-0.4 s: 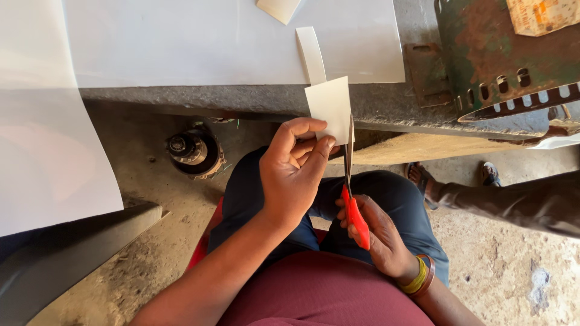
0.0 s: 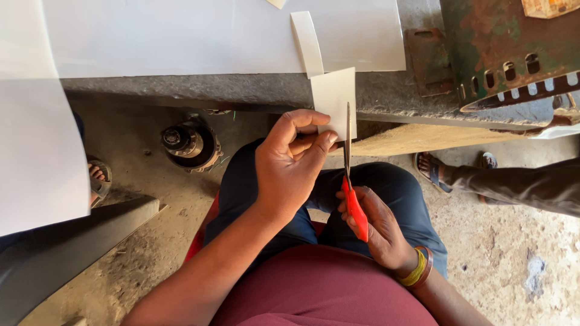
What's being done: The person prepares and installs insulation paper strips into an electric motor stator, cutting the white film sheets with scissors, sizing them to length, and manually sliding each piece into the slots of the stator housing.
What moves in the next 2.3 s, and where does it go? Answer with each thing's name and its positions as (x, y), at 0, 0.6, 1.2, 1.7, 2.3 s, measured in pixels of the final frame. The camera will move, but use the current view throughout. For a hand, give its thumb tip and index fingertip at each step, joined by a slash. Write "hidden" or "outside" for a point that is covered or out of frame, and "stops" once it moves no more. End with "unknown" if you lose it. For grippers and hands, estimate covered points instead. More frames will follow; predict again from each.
red-handled scissors: (349, 181) (348, 178) (348, 175) (353, 172) (356, 170)
small white insulation paper piece: (333, 102) (333, 103) (330, 109) (341, 121) (349, 131)
left hand: (332, 136)/(326, 121) (333, 137)/(325, 122) (315, 127)/(317, 111) (326, 134)/(330, 119) (332, 138)/(336, 125)

